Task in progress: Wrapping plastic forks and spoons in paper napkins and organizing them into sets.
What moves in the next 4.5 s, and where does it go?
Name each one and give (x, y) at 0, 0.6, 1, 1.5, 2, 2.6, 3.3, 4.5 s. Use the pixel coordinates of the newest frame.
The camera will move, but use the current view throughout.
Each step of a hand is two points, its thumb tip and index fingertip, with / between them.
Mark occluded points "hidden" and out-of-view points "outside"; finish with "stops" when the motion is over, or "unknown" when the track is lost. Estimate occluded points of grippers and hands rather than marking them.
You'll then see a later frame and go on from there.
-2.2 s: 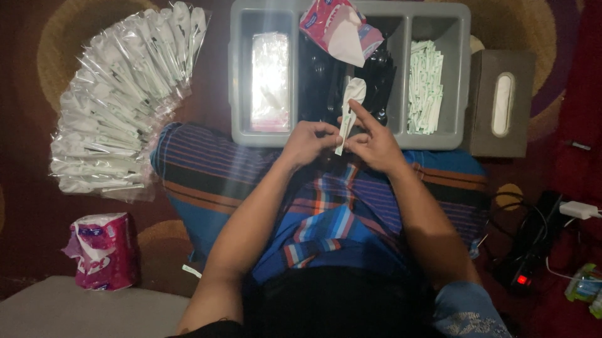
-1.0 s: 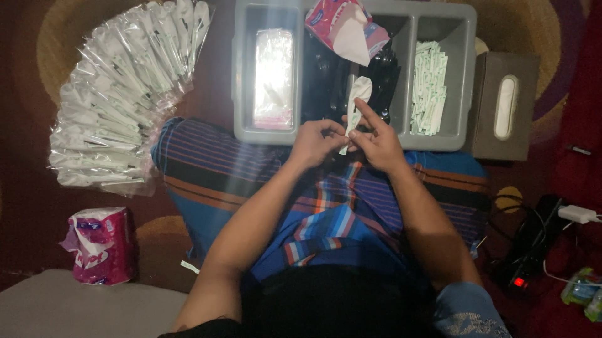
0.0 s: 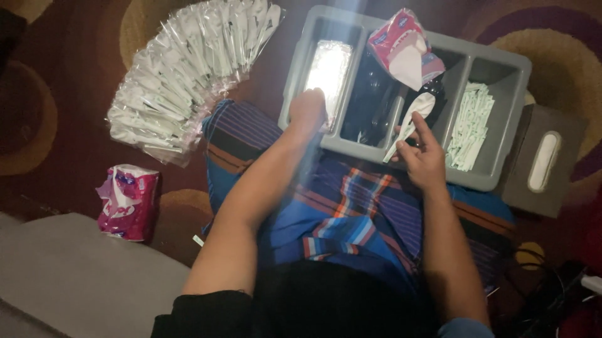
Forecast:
napkin-wrapped plastic cutlery set: (410, 122) (409, 123) (408, 123) (407, 122) (407, 123) (406, 124) (404, 124) (367, 142)
clear plastic sleeve: hidden hidden hidden hidden (325, 93) (323, 95) (336, 105) (364, 103)
left hand: (316, 110)/(317, 107) (313, 99)/(315, 99) (313, 102)/(315, 105) (315, 100)/(313, 96) (326, 93)/(321, 94) (326, 74)/(319, 76) (340, 93)/(338, 89) (364, 108)/(362, 104)
right hand: (401, 143)/(418, 113) (401, 144)/(416, 113) (400, 144)/(414, 113) (400, 144)/(413, 114) (400, 142)/(413, 112) (398, 144)/(411, 114) (397, 145)/(408, 115) (366, 162)/(367, 132)

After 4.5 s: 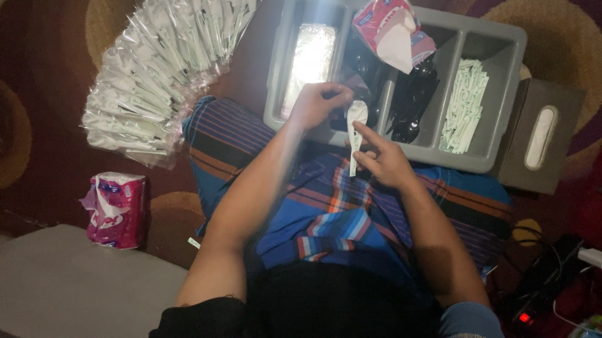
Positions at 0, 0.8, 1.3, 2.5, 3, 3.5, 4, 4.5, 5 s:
napkin-wrapped plastic cutlery set: (356, 133) (362, 131) (363, 131) (366, 126) (367, 125) (368, 121) (367, 121) (364, 109) (354, 95)
clear plastic sleeve: (350, 92) (356, 97) (362, 95) (368, 102) (370, 102) (367, 98) (366, 95) (362, 94) (349, 87)
left hand: (351, 98)/(348, 94) (356, 106)/(354, 98) (360, 113)/(357, 102) (362, 118)/(360, 110) (364, 121)/(363, 111) (369, 128)/(361, 121) (371, 127)/(360, 122) (368, 118)/(355, 113) (364, 100)/(350, 95)
right hand: (356, 154)/(355, 123) (363, 148)/(377, 133) (364, 151)/(394, 104) (368, 148)/(402, 103) (369, 146)/(393, 106) (370, 143)/(400, 102) (370, 143)/(405, 100) (373, 141)/(406, 102) (373, 136)/(372, 140)

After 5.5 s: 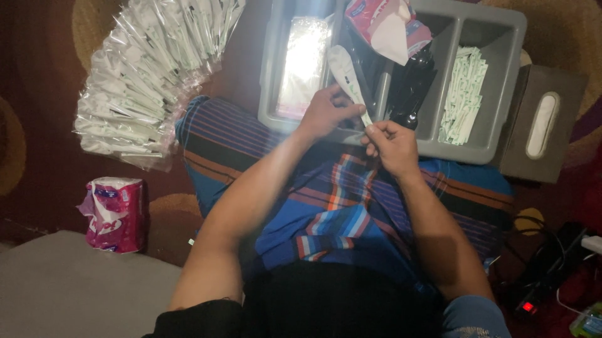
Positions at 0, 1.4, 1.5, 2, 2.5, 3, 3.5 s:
napkin-wrapped plastic cutlery set: (349, 83) (351, 82) (351, 79) (353, 75) (358, 76) (361, 74) (362, 72)
clear plastic sleeve: (348, 81) (351, 84) (352, 83) (353, 80) (358, 80) stops
left hand: (366, 108)/(357, 98) (364, 113)/(356, 101) (364, 117)/(357, 100) (368, 119)/(359, 111) (368, 121)/(360, 114) (369, 128)/(361, 118) (364, 126)/(358, 117)
right hand: (369, 127)/(368, 131) (370, 131)/(380, 111) (369, 130)/(381, 110) (368, 127)/(376, 111) stops

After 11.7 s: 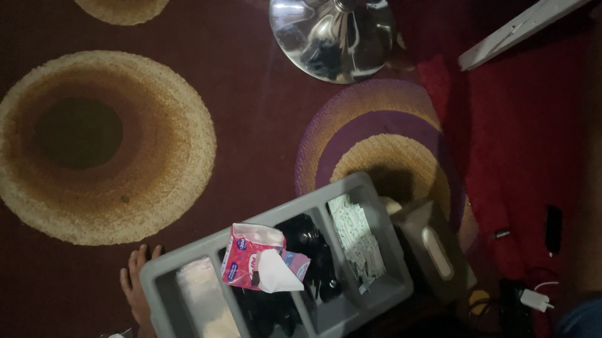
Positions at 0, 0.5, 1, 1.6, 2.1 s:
gray four-compartment cutlery tray: (277, 277) (277, 277) (277, 277) (259, 224) (266, 220)
left hand: (167, 275)/(158, 250) (167, 275)/(158, 249) (171, 306)/(156, 276) (148, 313)/(124, 305) outside

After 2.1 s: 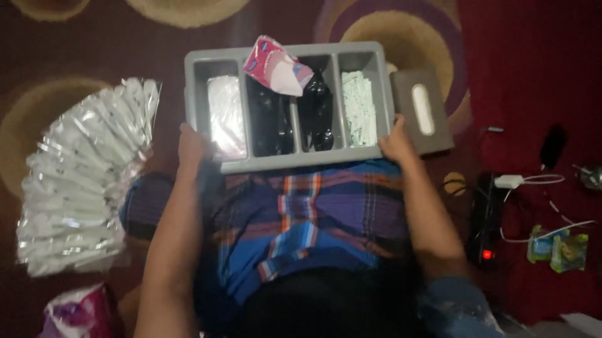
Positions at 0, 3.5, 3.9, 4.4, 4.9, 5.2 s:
white paper napkin: (286, 79) (286, 79) (286, 79) (286, 79) (286, 79) (275, 87)
left hand: (203, 134)/(188, 128) (291, 221)/(295, 217) (304, 218)/(298, 214) (298, 214)/(293, 207) stops

